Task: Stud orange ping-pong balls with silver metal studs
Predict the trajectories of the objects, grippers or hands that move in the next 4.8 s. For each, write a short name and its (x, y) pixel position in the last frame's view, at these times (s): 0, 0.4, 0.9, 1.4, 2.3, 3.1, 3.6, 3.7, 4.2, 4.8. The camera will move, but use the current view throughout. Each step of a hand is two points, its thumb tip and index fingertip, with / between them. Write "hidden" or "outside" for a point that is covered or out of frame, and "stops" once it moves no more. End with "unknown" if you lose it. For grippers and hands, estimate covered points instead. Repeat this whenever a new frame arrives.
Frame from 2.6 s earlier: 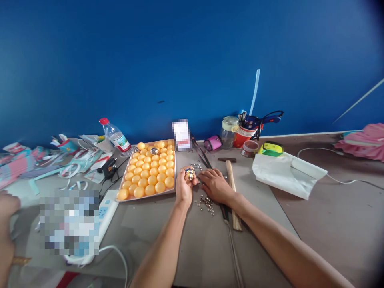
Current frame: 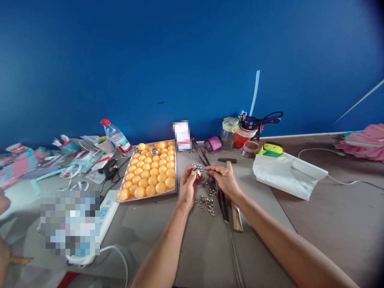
left hand: (195, 173)/(195, 167) (197, 173)/(196, 169) (198, 174)/(199, 168) (197, 173)/(198, 168) (191, 170)/(191, 166) (195, 172)/(195, 167) (199, 174)/(198, 168) (199, 174)/(199, 168) (203, 176)/(201, 168) (203, 176)/(201, 169)
right hand: (208, 171)/(205, 170) (203, 175)/(205, 177) (204, 175)/(208, 177) (207, 171)/(209, 175) (206, 184)/(205, 184) (210, 167)/(211, 170) (206, 173)/(206, 175) (205, 174)/(206, 176) (205, 175)/(207, 176) (204, 174)/(209, 177)

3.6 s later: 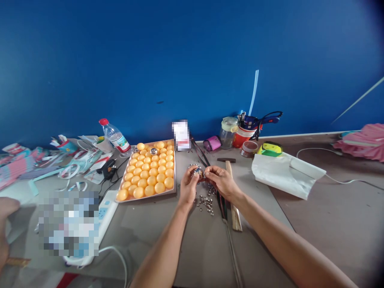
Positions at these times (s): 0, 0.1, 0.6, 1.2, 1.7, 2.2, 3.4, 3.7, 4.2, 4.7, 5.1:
silver-studded orange ping-pong ball: (198, 173) (198, 173) (199, 175) (200, 175) (192, 173) (191, 174) (188, 172) (187, 172) (187, 172) (189, 172) (191, 173)
left hand: (198, 174)/(197, 168) (198, 174)/(198, 168) (202, 175)/(200, 168) (203, 176)/(200, 168) (187, 169)/(191, 164) (187, 169)/(191, 166) (183, 168)/(187, 165) (183, 168)/(187, 165) (183, 168)/(187, 165) (184, 168)/(188, 166) (187, 170)/(190, 165)
right hand: (205, 173)/(206, 175) (204, 173)/(205, 176) (204, 175)/(206, 176) (203, 174)/(208, 176) (205, 178)/(202, 177) (204, 183)/(203, 184) (204, 179)/(209, 167) (199, 180)/(200, 167) (205, 173)/(204, 167) (211, 177)/(208, 176) (215, 174)/(212, 176)

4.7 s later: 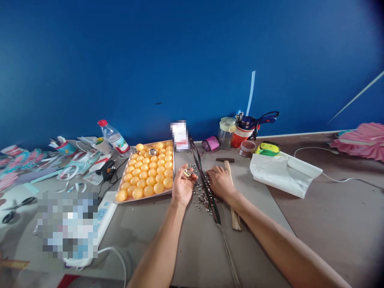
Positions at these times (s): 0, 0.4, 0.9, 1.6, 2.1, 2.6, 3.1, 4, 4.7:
silver-studded orange ping-pong ball: (187, 172) (189, 173) (191, 171) (197, 172) (198, 173) (198, 174) (189, 170) stops
left hand: (183, 169)/(187, 166) (186, 170)/(189, 165) (189, 172)/(189, 163) (196, 173)/(197, 166) (199, 175)/(199, 168) unknown
right hand: (210, 177)/(207, 176) (213, 174)/(211, 176) (208, 167)/(209, 170) (203, 172)/(203, 174) (203, 174)/(205, 174) (204, 172)/(207, 175) (207, 178)/(204, 177) (211, 172)/(205, 172) (205, 174)/(206, 172)

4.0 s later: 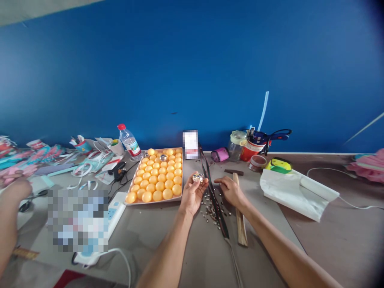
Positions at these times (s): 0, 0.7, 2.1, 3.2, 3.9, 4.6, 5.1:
silver-studded orange ping-pong ball: (197, 178) (199, 180) (203, 180) (203, 180) (206, 183) (206, 185) (201, 179)
left hand: (200, 179)/(196, 173) (200, 179)/(199, 175) (198, 176)/(206, 182) (198, 175)/(208, 182) (200, 177)/(209, 184) unknown
right hand: (221, 183)/(214, 182) (215, 183)/(216, 182) (217, 180)/(220, 182) (213, 185)/(214, 186) (210, 187)/(211, 189) (209, 187)/(212, 188) (218, 183)/(217, 181)

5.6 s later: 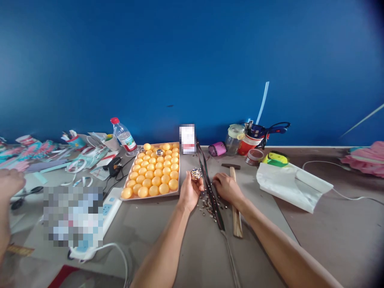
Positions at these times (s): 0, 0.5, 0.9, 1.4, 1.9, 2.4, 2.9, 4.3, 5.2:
silver-studded orange ping-pong ball: (196, 174) (194, 173) (192, 173) (190, 173) (191, 173) (197, 175) (201, 176) stops
left hand: (191, 170)/(197, 177) (189, 170)/(195, 177) (187, 169)/(193, 176) (185, 169)/(191, 175) (186, 169)/(191, 177) (192, 170)/(198, 175) (198, 174)/(203, 172) (202, 177)/(203, 173) (205, 179)/(205, 175)
right hand: (215, 181)/(212, 182) (217, 177)/(213, 178) (215, 183)/(213, 186) (208, 185)/(204, 180) (211, 180)/(208, 183) (212, 175)/(214, 179) (210, 178)/(210, 178) (209, 179)/(209, 183) (209, 177)/(211, 182)

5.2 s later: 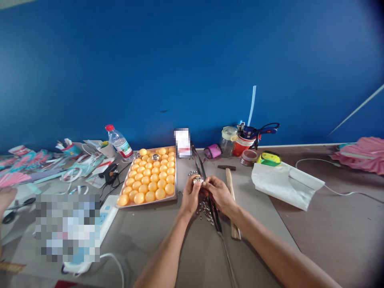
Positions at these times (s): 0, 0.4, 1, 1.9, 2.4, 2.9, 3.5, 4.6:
silver-studded orange ping-pong ball: (199, 182) (192, 178) (193, 178) (199, 182) (200, 183) (194, 180) stops
left hand: (200, 182)/(200, 178) (187, 177)/(194, 179) (188, 176)/(194, 175) (195, 179)/(200, 177) (197, 181)/(201, 179) (190, 177)/(196, 174) (187, 176)/(191, 175) (191, 177)/(194, 175)
right hand: (204, 181)/(207, 185) (201, 193)/(199, 190) (207, 179)/(208, 181) (205, 181)/(206, 183) (205, 183)/(209, 184) (202, 186)/(202, 187) (200, 199)/(197, 194) (202, 183)/(203, 180)

